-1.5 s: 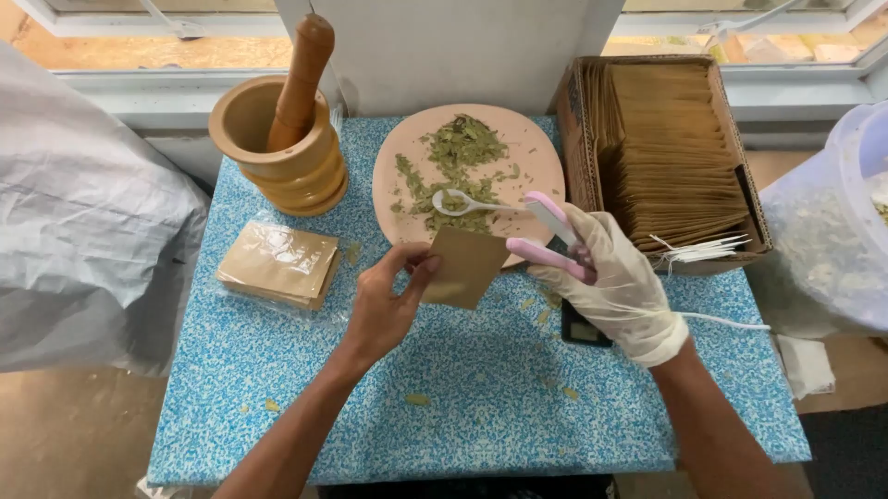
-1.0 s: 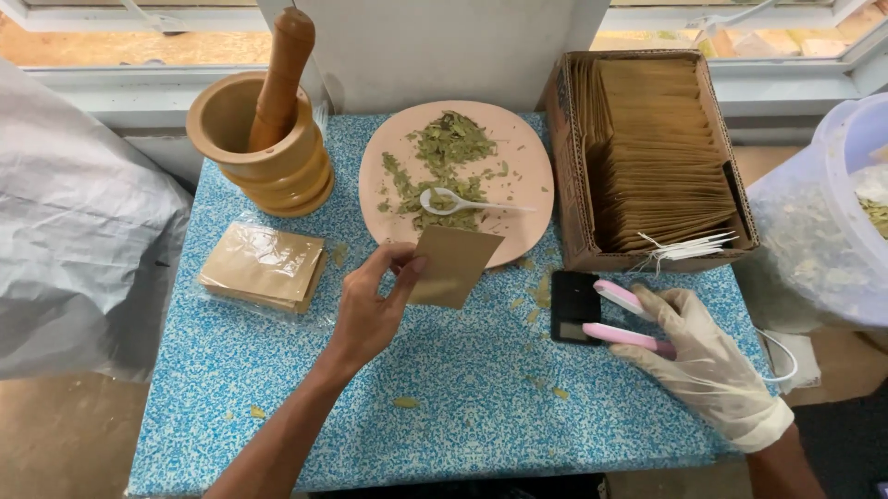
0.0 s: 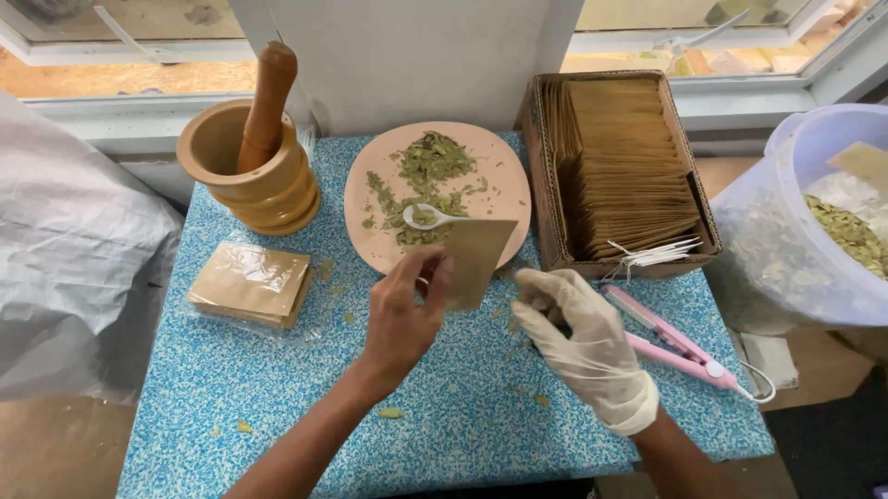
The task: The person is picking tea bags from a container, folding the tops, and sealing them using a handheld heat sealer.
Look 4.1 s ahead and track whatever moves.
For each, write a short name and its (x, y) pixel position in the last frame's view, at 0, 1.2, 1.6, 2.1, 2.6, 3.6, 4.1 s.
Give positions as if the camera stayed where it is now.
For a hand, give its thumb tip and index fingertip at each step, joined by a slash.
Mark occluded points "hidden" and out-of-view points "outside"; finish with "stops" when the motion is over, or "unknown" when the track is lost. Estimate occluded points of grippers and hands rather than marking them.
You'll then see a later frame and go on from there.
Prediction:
brown paper sachet: (475, 261) (597, 188) (592, 191) (580, 186) (572, 207) hidden hidden
left hand: (449, 269)/(448, 260) (566, 209)/(557, 181) (563, 217)/(559, 181) (567, 215)/(563, 181) (574, 203)/(562, 161) (575, 210)/(572, 178) (574, 210)/(571, 178)
right hand: (515, 310)/(518, 275) (620, 232)/(633, 206) (620, 237)/(628, 209) (593, 230)/(600, 203) (573, 232)/(579, 210) (574, 234)/(580, 206) (572, 234)/(578, 214)

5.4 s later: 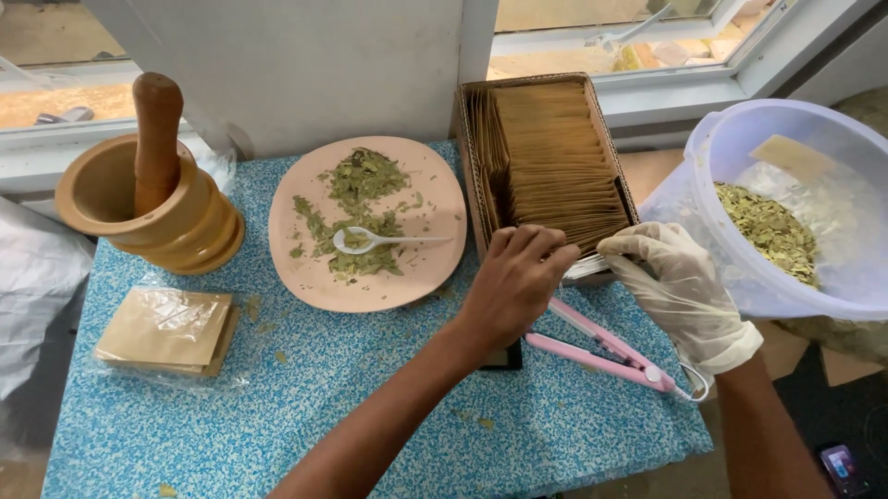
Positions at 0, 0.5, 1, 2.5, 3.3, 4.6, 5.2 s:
white tea bag: hidden (587, 272) (590, 274) (437, 312) (376, 342) (383, 342) (395, 333)
left hand: (560, 266)/(575, 250) (556, 264)/(569, 268) (581, 255)/(579, 264) (436, 298)/(437, 296) (377, 326)/(377, 315) (377, 326)/(384, 316) (362, 312)/(366, 309)
right hand: (608, 261)/(601, 245) (596, 263)/(600, 259) (598, 267)/(602, 258) (434, 306)/(430, 294) (388, 322)/(386, 322) (388, 319)/(385, 321) (400, 314)/(394, 314)

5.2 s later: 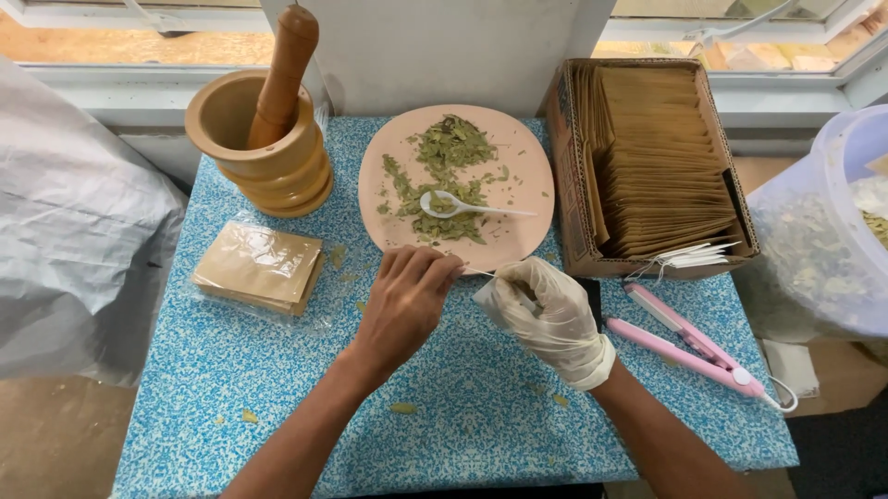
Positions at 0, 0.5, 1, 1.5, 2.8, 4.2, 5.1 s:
left hand: (458, 271)/(461, 268) (429, 251)/(435, 248) (476, 295)/(485, 285) (475, 298)/(480, 292) (457, 290)/(460, 286) (436, 266)/(447, 253) (470, 293)/(466, 277)
right hand: (497, 277)/(493, 276) (501, 277)/(495, 276) (485, 282)/(478, 280) (484, 289)/(476, 287) (499, 277)/(498, 277) (501, 275)/(499, 272) (488, 277)/(494, 265)

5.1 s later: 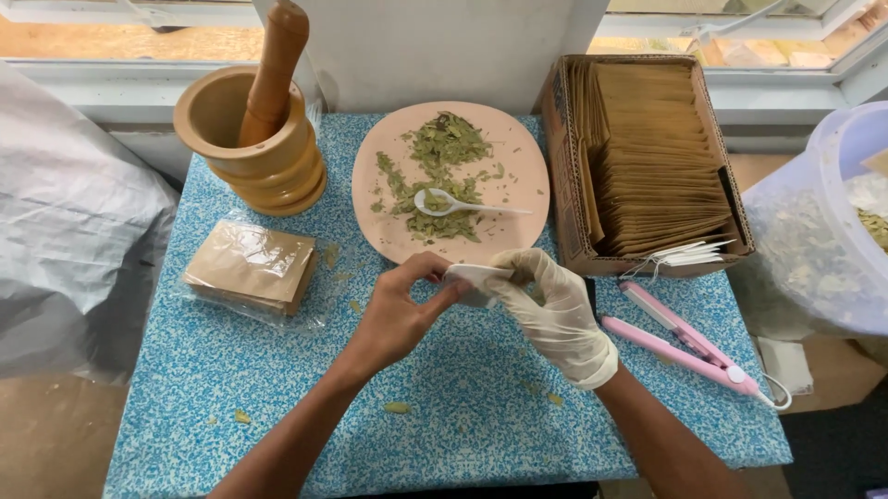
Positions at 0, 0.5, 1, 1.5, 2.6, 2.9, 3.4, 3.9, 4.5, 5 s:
pink handheld heat sealer: (677, 341) (677, 341) (677, 341) (677, 341) (677, 341) (677, 341) (677, 341) (677, 341) (668, 341) (577, 298)
white tea bag: (475, 283) (472, 282) (474, 307) (475, 304) (489, 296) (486, 302) (480, 303) (475, 285) (469, 272) (469, 270)
left hand: (464, 291)/(460, 275) (462, 282)/(463, 275) (469, 297)/(471, 284) (468, 287)/(474, 280) (451, 272)/(458, 251) (474, 299)/(477, 265) (471, 296)/(475, 284) (454, 279)/(453, 269) (447, 275)/(445, 255) (445, 271)/(445, 255)
right hand: (482, 275)/(488, 263) (488, 271)/(497, 259) (476, 281)/(474, 267) (480, 286)/(478, 280) (487, 275)/(487, 268) (476, 281)/(477, 276) (481, 274)/(482, 270) (554, 292)/(559, 258) (641, 363)/(675, 306) (554, 328)/(581, 260)

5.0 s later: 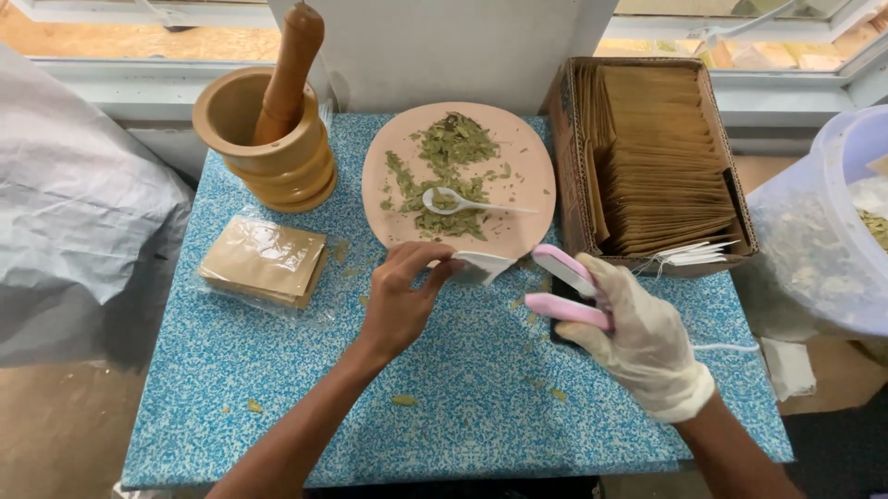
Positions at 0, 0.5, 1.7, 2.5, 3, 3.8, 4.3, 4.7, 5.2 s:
pink handheld heat sealer: (583, 295) (530, 275) (515, 285) stops
white tea bag: (477, 268) (470, 273) (483, 283) (481, 298) stops
left hand: (454, 268)/(454, 253) (448, 275)/(450, 261) (462, 287)/(465, 283) stops
right hand: (560, 324)/(586, 259) (507, 305)/(530, 237) (499, 300)/(515, 260) (493, 301)/(509, 265) (497, 298)/(510, 270) stops

